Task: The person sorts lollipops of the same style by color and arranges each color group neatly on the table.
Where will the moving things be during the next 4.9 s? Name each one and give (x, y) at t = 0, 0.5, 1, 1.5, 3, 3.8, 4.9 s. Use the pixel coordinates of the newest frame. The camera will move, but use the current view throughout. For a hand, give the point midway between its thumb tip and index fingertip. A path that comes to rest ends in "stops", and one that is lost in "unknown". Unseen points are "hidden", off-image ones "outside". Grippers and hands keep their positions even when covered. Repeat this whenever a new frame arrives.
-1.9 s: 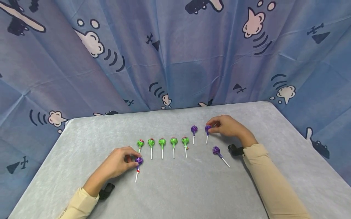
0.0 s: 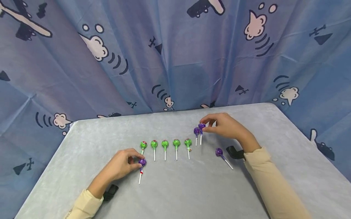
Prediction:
purple lollipop: (201, 132) (188, 135) (171, 143) (164, 153) (156, 168) stops
right hand: (206, 128) (193, 131) (177, 138) (170, 148) (162, 162) (161, 163) (182, 137)

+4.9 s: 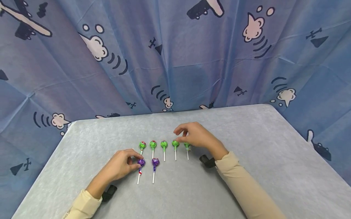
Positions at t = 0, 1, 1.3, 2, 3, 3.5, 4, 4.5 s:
right hand: (181, 137) (202, 128) (201, 130) (200, 131) (206, 132) (202, 131) (201, 130) (198, 129)

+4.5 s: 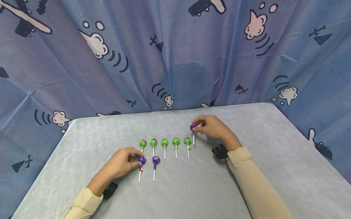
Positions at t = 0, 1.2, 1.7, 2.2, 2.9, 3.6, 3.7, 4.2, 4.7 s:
purple lollipop: (194, 133) (179, 146) (175, 154) (170, 160) (167, 164) stops
right hand: (198, 127) (184, 141) (179, 149) (174, 155) (172, 159) (203, 141) (210, 141) (223, 146) (225, 145)

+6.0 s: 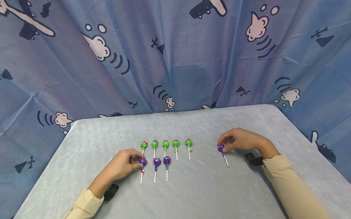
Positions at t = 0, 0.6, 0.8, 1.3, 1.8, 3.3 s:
purple lollipop: (223, 153) (222, 148) (222, 149) (213, 149) (194, 151) (179, 166)
right hand: (227, 148) (226, 143) (225, 143) (217, 144) (199, 145) (185, 161)

